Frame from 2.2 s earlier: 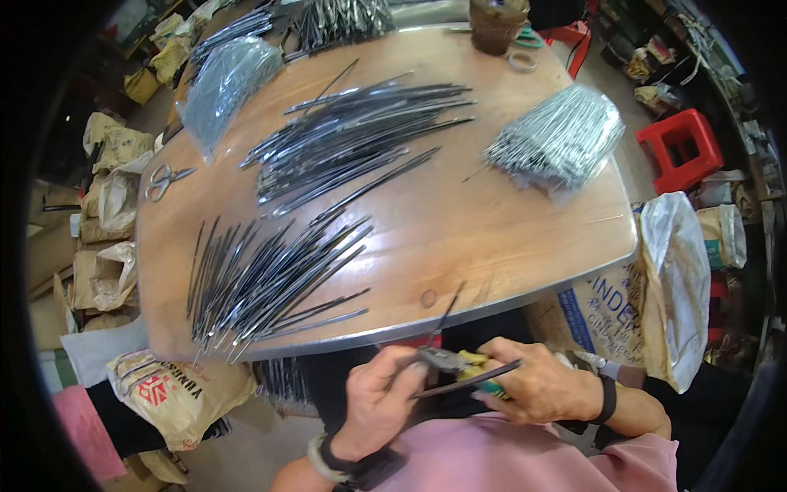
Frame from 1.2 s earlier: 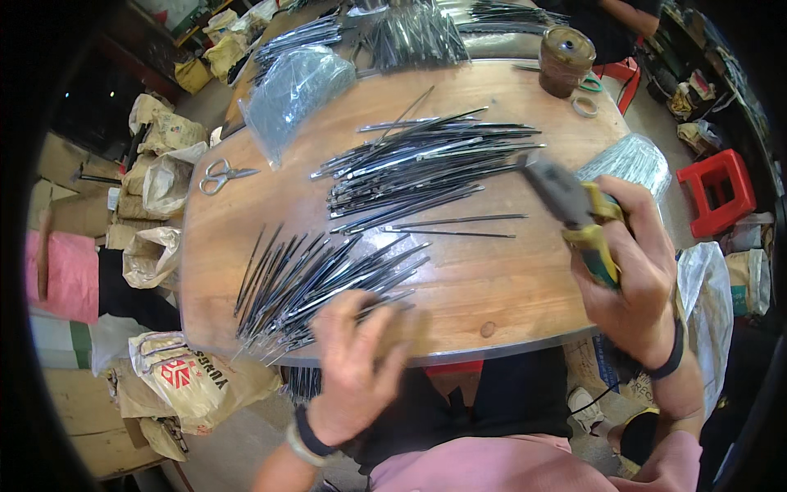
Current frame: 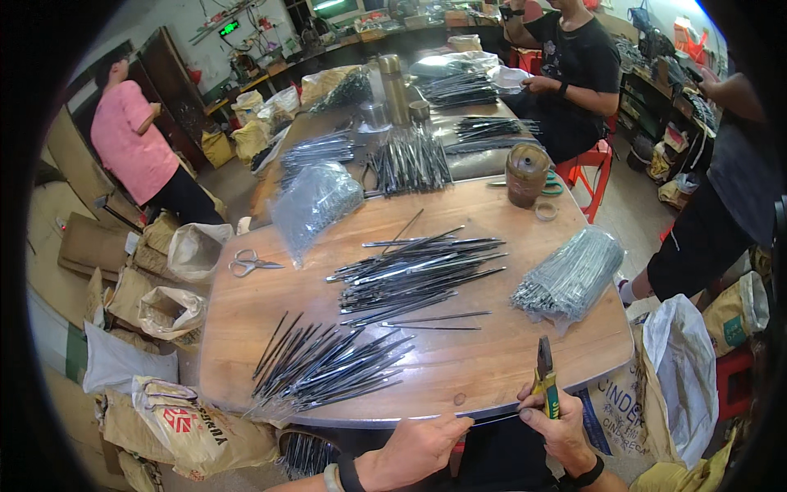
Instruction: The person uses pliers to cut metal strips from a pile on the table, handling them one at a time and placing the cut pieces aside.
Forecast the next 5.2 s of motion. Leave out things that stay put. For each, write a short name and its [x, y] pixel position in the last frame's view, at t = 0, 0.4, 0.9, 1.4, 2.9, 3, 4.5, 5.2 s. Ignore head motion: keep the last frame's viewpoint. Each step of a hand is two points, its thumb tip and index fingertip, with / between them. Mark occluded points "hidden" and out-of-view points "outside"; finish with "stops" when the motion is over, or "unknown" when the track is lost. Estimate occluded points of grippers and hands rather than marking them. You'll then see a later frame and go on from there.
yellow-green handled pliers: [548, 376] [558, 385] [546, 394] [556, 397] [501, 455] [503, 455] [630, 422] [636, 422]
dark hinged metal strip: hidden hidden hidden hidden [411, 342] [417, 341] [549, 370] hidden
thin silver wire rod: [492, 419] [504, 415] [497, 423] [482, 443] hidden hidden [562, 468] [568, 479]
left hand: [446, 434]/[472, 420] [466, 431]/[478, 420] [463, 440]/[478, 430] [411, 337]/[415, 325] [369, 370]/[368, 363] [374, 366]/[372, 361] [522, 388]/[532, 376] outside
right hand: [520, 413]/[521, 408] [530, 419]/[534, 410] [521, 427]/[524, 419] [538, 428]/[536, 423] [498, 480]/[493, 477] [500, 480]/[495, 478] [607, 445]/[608, 435] [623, 455]/[614, 442]

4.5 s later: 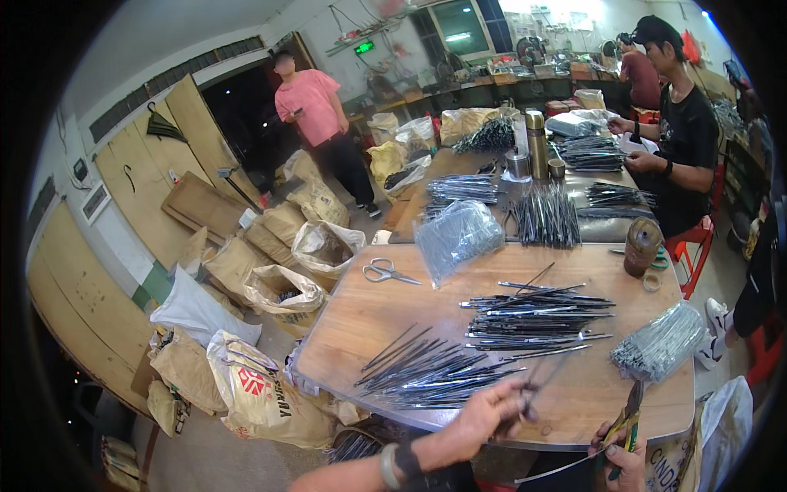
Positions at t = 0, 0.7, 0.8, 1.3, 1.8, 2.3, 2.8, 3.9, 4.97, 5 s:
yellow-green handled pliers: [628, 422] [634, 423] [632, 427] [625, 439] [622, 444] [621, 444] [620, 444] [633, 442] [597, 445] [595, 446]
dark hinged metal strip: [545, 370] hidden hidden hidden hidden hidden hidden [501, 272] [493, 330] [492, 330]
thin silver wire rod: [559, 469] [566, 480] [567, 482] hidden hidden hidden hidden [580, 487] [564, 485] [563, 486]
left hand: [518, 390]/[528, 377] outside outside outside outside outside outside [512, 356]/[519, 347] [495, 395]/[506, 383] [493, 396]/[504, 384]
right hand: [605, 445]/[606, 436] [621, 456]/[612, 442] [623, 461]/[612, 447] [616, 475]/[606, 465] [613, 482]/[603, 476] [611, 481]/[601, 475] [609, 479]/[601, 475] [620, 464]/[614, 459] [579, 479]/[576, 471] [578, 479]/[575, 472]

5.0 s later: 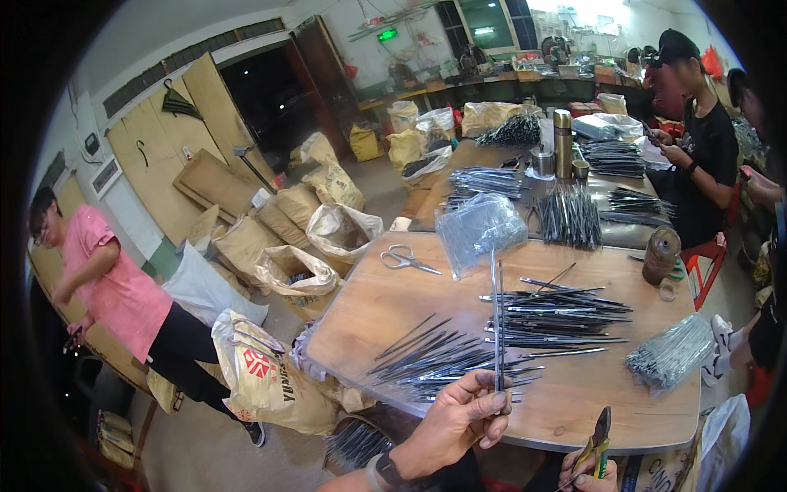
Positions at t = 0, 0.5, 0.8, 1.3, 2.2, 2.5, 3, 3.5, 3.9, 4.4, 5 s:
yellow-green handled pliers: [598, 446] [554, 451] [532, 448] [519, 443] [638, 422] [653, 340] [549, 268] [444, 293] [436, 331] [519, 310] [483, 339]
dark hinged metal strip: [498, 330] [409, 322] [385, 331] [356, 356] [499, 429] [445, 339] [392, 295] [386, 281] [417, 304] [406, 300] [442, 332]
thin silver wire rod: [566, 486] [531, 486] [510, 485] [497, 482] [561, 460] [543, 380] [477, 332] [441, 338] [414, 382] hidden hidden
left hand: [499, 395]/[509, 383] [424, 391]/[426, 380] [400, 397]/[404, 385] [386, 424]/[385, 408] [508, 465]/[512, 463] [472, 400]/[474, 394] [421, 374]/[419, 372] [416, 377]/[415, 375] [430, 359]/[441, 351] [429, 324]/[442, 322] [429, 346]/[435, 336]
right hand: [580, 479]/[577, 471] [537, 484]/[531, 478] [520, 482]/[515, 478] [508, 478]/[504, 473] [609, 448]/[612, 441] [606, 377]/[608, 369] [532, 315]/[526, 294] [485, 319]/[472, 303] [481, 339]/[459, 328] [518, 332]/[517, 317] [501, 377]/[483, 346]

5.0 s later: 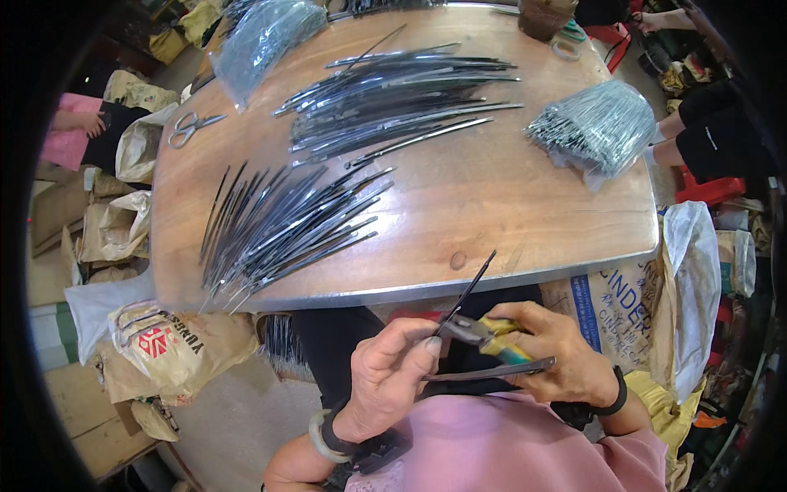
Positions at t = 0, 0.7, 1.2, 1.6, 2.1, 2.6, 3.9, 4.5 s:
yellow-green handled pliers: [486, 337] [381, 282] [378, 326] [382, 345] [396, 313] [406, 308] [489, 355] [459, 404]
dark hinged metal strip: [445, 330] [223, 384] hidden hidden hidden hidden hidden hidden
dark hinged metal strip: hidden hidden [319, 331] [325, 331] [309, 334] [322, 380] [299, 435] [336, 459]
thin silver wire rod: hidden hidden hidden hidden hidden hidden [439, 455] [417, 457]
left hand: [432, 344]/[438, 334] [227, 422]/[225, 413] [282, 378]/[277, 365] [284, 371]/[281, 372] [275, 361]/[277, 357] [322, 417]/[325, 401] outside/[347, 477] [384, 490]/[384, 483]
right hand: [503, 376]/[486, 345] [415, 317]/[401, 299] [415, 338]/[407, 326] [420, 346]/[414, 334] [434, 331]/[431, 314] [446, 324]/[445, 314] [496, 392]/[487, 395] [452, 437]/[449, 429]

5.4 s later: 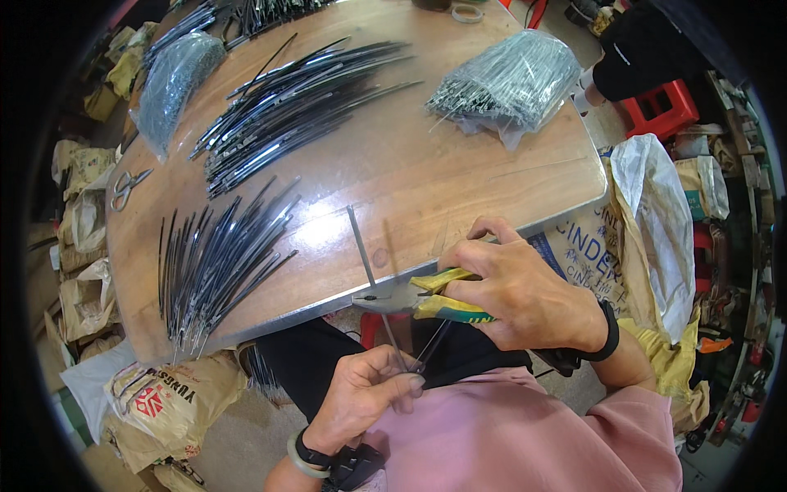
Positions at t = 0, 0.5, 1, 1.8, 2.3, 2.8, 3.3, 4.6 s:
yellow-green handled pliers: [427, 296] [418, 322] [482, 289] [443, 321] [439, 331] [411, 317] [428, 119] [492, 197]
dark hinged metal strip: [375, 289] [397, 295] [374, 295] [388, 320] [392, 322] [356, 299] [230, 242] hidden
thin silver wire rod: [435, 341] [416, 369] hidden hidden hidden hidden hidden hidden
left hand: [419, 380]/[416, 378] [412, 357]/[425, 349] [394, 325]/[407, 329] [380, 332]/[393, 329] [384, 336]/[392, 334] [333, 324]/[341, 319] [222, 269]/[205, 245] [400, 316]/[405, 290]
right hand: [471, 312]/[451, 300] [473, 329]/[449, 317] [481, 324]/[474, 298] [465, 356]/[443, 333] [462, 361]/[440, 340] [444, 356]/[421, 317] [470, 141]/[460, 124] [457, 285]/[457, 270]

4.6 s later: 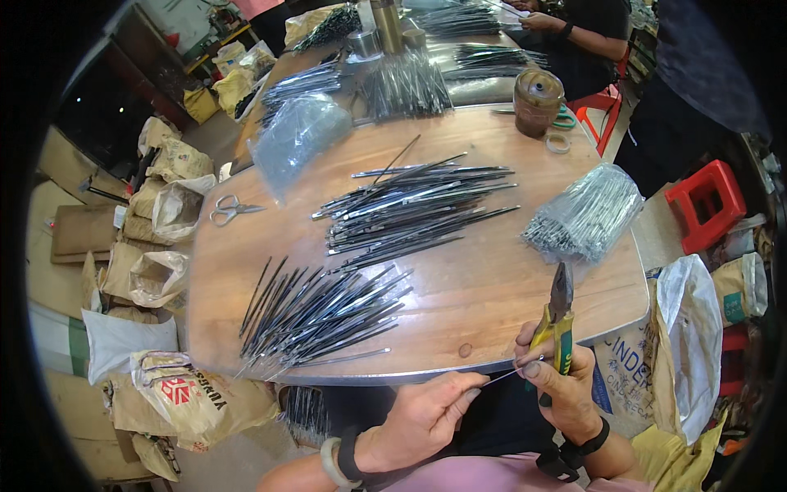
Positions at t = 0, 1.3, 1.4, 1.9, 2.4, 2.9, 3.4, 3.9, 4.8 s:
yellow-green handled pliers: [558, 317] [558, 338] [554, 346] [588, 320] [630, 312] [575, 357] [498, 376] [478, 413] [507, 411]
dark hinged metal strip: hidden [404, 252] [405, 237] [273, 254] [417, 334] [450, 352] [465, 357] [471, 379] [478, 394]
thin silver wire rod: [498, 378] [476, 391] [473, 396] [503, 401] [527, 400] [509, 398] [486, 413] [455, 451] hidden
left hand: [474, 393]/[484, 375] [345, 263]/[344, 249] [350, 265]/[349, 254] [292, 319]/[295, 312] [431, 407]/[445, 370] [473, 426]/[472, 418] [464, 438]/[471, 423] [483, 427]/[490, 420] [472, 408]/[470, 400]
right hand: [523, 376]/[523, 366] [535, 380]/[534, 372] [530, 383]/[531, 373] [574, 371]/[565, 366] [597, 371]/[590, 365] [562, 389]/[561, 372] [529, 393]/[514, 384] [514, 423]/[511, 411] [515, 441]/[509, 416]

